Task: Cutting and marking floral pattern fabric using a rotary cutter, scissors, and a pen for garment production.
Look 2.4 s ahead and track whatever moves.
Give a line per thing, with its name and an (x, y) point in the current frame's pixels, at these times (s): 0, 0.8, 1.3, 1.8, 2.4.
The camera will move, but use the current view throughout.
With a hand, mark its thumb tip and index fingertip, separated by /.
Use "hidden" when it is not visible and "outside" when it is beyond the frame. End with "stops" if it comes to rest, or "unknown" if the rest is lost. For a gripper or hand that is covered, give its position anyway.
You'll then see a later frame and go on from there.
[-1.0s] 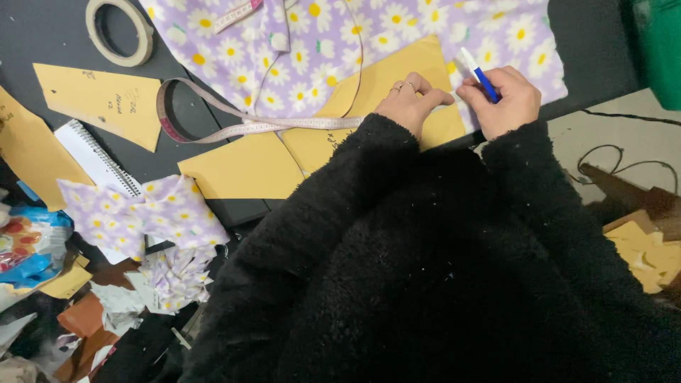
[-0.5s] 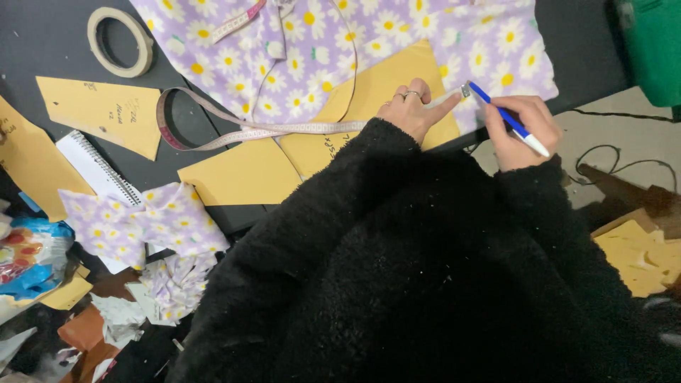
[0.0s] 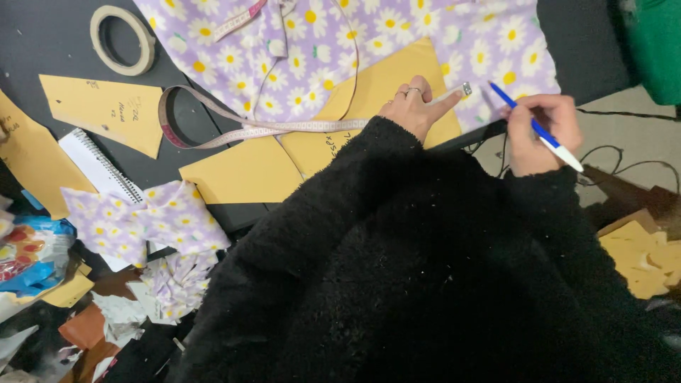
blue and white pen: (536, 127) (520, 119) (527, 108) (481, 92) (610, 30)
large yellow paper pattern piece: (371, 103) (396, 102) (391, 103) (389, 110) (401, 114)
left hand: (420, 120)/(458, 91) (427, 153)/(456, 98) (443, 150)/(456, 76) (450, 159)/(450, 73) (399, 157)/(399, 109)
right hand: (514, 106)/(519, 103) (480, 114)/(506, 116) (483, 108)/(502, 99) (468, 84)/(471, 67) (583, 71)/(612, 84)

